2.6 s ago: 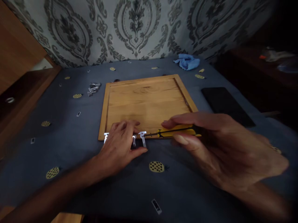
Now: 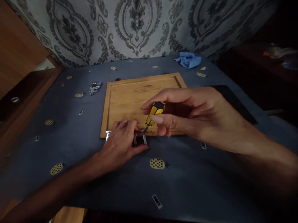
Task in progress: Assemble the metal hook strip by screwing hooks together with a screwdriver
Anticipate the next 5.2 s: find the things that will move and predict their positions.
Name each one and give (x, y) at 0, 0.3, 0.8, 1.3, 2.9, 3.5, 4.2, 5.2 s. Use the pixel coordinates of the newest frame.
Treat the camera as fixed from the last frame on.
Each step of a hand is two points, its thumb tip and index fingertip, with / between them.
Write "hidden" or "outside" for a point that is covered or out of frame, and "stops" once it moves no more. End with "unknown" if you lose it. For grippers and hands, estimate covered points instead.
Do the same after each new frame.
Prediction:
yellow and black screwdriver: (155, 113) (155, 114) (154, 113) (155, 111) (153, 114) (166, 105) (156, 113) (161, 117)
right hand: (148, 119)/(144, 111) (147, 121)/(145, 109) (146, 120)/(147, 110) (147, 117)/(148, 110) (148, 125)/(156, 126) (151, 109)/(172, 111) (144, 120)/(161, 122) (145, 123)/(160, 122)

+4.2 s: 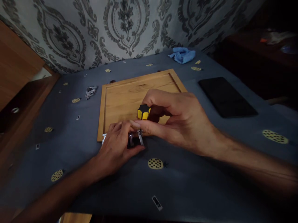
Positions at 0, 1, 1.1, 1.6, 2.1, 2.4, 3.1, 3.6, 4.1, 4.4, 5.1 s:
yellow and black screwdriver: (143, 114) (147, 118) (152, 109) (150, 111) (142, 113) (152, 107) (146, 113) (145, 111) (144, 116) (154, 107) (145, 112)
right hand: (132, 122)/(149, 123) (132, 126)/(147, 123) (134, 116)/(152, 114) (129, 118)/(151, 117) (133, 125)/(145, 128) (129, 118)/(150, 118) (129, 121)/(148, 121) (137, 121)/(141, 127) (137, 126)/(153, 135) (135, 113)/(155, 117) (133, 117)/(156, 122)

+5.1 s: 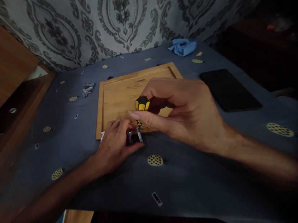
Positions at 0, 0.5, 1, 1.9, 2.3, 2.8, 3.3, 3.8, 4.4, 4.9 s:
yellow and black screwdriver: (142, 107) (142, 107) (140, 109) (154, 98) (145, 105) (145, 107) (145, 108) (146, 109) (143, 115) (153, 98)
right hand: (129, 112)/(154, 117) (129, 111)/(152, 116) (134, 114)/(135, 118) (132, 101)/(155, 106) (130, 110)/(151, 113) (128, 113)/(153, 114) (131, 113)/(148, 117) (138, 113)/(140, 118) (135, 124)/(130, 127) (133, 103)/(153, 106)

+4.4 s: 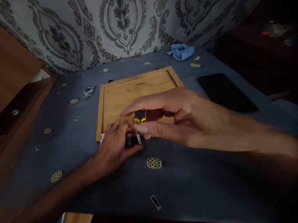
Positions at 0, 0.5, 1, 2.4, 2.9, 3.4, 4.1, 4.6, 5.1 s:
yellow and black screwdriver: (140, 118) (149, 103) (141, 112) (144, 108) (140, 114) (137, 115) (143, 106) (139, 110) (138, 114)
right hand: (133, 127)/(128, 130) (131, 108)/(150, 110) (128, 117)/(144, 120) (127, 112)/(147, 117) (128, 119)/(141, 122) (130, 123)/(149, 123) (133, 109)/(154, 112) (131, 113)/(146, 116) (131, 118)/(147, 119)

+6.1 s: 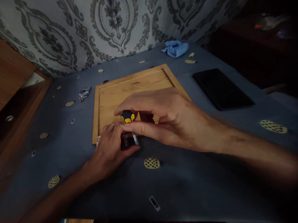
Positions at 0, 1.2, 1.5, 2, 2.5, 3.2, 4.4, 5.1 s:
yellow and black screwdriver: (128, 118) (132, 122) (130, 119) (141, 95) (134, 110) (134, 112) (133, 119) (138, 108)
right hand: (122, 125)/(119, 120) (129, 127)/(120, 125) (123, 127)/(127, 126) (127, 97)/(134, 100) (126, 113)/(137, 116) (125, 116)/(139, 120) (130, 126)/(128, 124) (130, 112)/(134, 115)

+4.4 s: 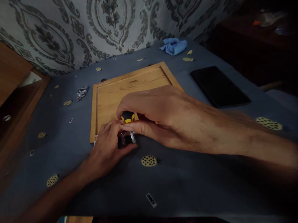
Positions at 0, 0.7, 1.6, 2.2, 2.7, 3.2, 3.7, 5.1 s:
yellow and black screwdriver: (128, 118) (133, 106) (127, 117) (133, 100) (131, 108) (132, 108) (130, 112) (139, 90)
right hand: (125, 124)/(124, 122) (125, 110)/(129, 113) (120, 126)/(125, 123) (122, 103)/(128, 102) (122, 109)/(130, 115) (123, 111)/(133, 115) (121, 117)/(129, 118) (128, 87)/(129, 88)

